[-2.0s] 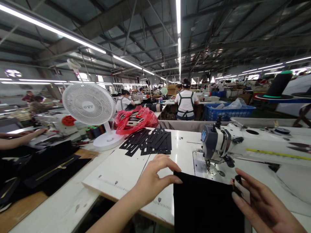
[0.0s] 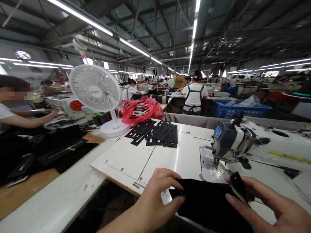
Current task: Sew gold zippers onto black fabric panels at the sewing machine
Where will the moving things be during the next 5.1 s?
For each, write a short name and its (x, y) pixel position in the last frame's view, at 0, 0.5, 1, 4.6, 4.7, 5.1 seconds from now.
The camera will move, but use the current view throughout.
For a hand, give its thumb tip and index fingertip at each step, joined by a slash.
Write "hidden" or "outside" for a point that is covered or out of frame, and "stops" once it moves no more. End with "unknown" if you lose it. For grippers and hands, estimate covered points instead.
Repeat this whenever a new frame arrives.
black fabric panel: (209, 205) (201, 208) (204, 205) hidden hidden hidden
black slotted zipper frame strip: (239, 189) (248, 197) (260, 208) (190, 177) (189, 178) (193, 181)
left hand: (180, 196)/(185, 193) (176, 188)/(169, 181) (173, 173)/(172, 167) (191, 181)/(193, 167) (191, 181)/(194, 167) (196, 197)/(203, 184)

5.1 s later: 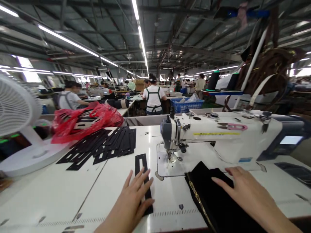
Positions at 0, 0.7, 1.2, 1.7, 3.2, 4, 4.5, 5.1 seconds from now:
black fabric panel with gold zipper: (216, 197) (237, 200) (191, 206) (189, 203) (204, 197) (199, 191) (203, 194) (199, 187)
left hand: (151, 197)/(156, 180) outside/(212, 213) (165, 199)/(168, 183) (183, 186)/(186, 184) unknown
right hand: (213, 178)/(220, 176) (244, 159)/(246, 157) (191, 159)/(194, 160) (193, 195)/(196, 194) (176, 164)/(177, 168) (200, 160)/(205, 160) (200, 162)/(198, 155) (181, 191)/(180, 166)

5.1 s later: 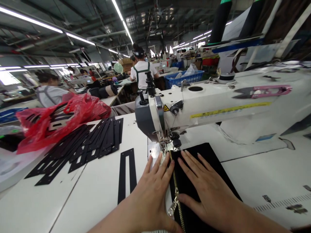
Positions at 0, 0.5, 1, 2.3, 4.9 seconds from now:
black fabric panel with gold zipper: (204, 188) (203, 185) (202, 180) (202, 179) (201, 186)
left hand: outside/(176, 161) (183, 224)/(177, 163) (172, 208)/(177, 165) (165, 198)/(173, 166) (182, 230)/(175, 160)
right hand: (180, 194)/(177, 161) (178, 200)/(180, 158) (186, 191)/(182, 172) (179, 197)/(180, 185) (208, 186)/(197, 173)

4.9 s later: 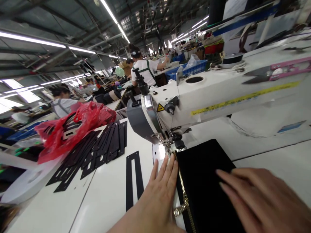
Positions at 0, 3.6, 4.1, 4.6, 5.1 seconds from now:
black fabric panel with gold zipper: (214, 191) (221, 196) (224, 197) (220, 194) (213, 192)
left hand: outside/(181, 162) outside/(186, 168) outside/(185, 168) outside/(180, 161) outside/(180, 161)

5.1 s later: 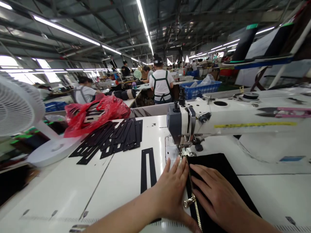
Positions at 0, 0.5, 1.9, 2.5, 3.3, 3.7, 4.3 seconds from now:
black fabric panel with gold zipper: (219, 191) (215, 190) (214, 195) (214, 190) (214, 189) (217, 190) (214, 183)
black slotted zipper frame strip: (148, 178) (149, 183) (154, 199) (189, 190) (183, 186) (185, 187) (189, 184)
left hand: outside/(192, 162) outside/(158, 173) (150, 185)/(162, 171) (183, 181)/(186, 175) (183, 179)/(184, 173) (181, 179)/(184, 174) (185, 175)/(187, 171)
right hand: (197, 185)/(189, 175) (197, 184)/(188, 164) (195, 187)/(186, 169) (198, 187)/(185, 168) (190, 189)/(181, 169) (195, 187)/(183, 168) (198, 187)/(183, 170)

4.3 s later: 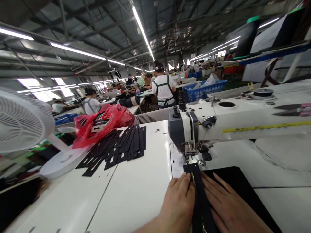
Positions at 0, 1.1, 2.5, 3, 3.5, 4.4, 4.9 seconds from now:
black fabric panel with gold zipper: (231, 201) (227, 185) (221, 176) (217, 173) (218, 175) (222, 181) (220, 179)
black slotted zipper frame strip: (200, 199) (195, 185) (199, 182) (199, 180) (199, 181) (198, 188) (197, 185)
left hand: (194, 189)/(196, 184) (186, 177)/(194, 171) (190, 173)/(194, 169) (189, 175)/(194, 170) (190, 175)/(193, 170) (190, 175)/(194, 173) (192, 173)/(194, 174)
right hand: (211, 204)/(191, 183) (205, 185)/(189, 164) (208, 185)/(191, 167) (207, 183)/(188, 169) (208, 184)/(188, 170) (208, 183)/(191, 166) (208, 183)/(192, 167)

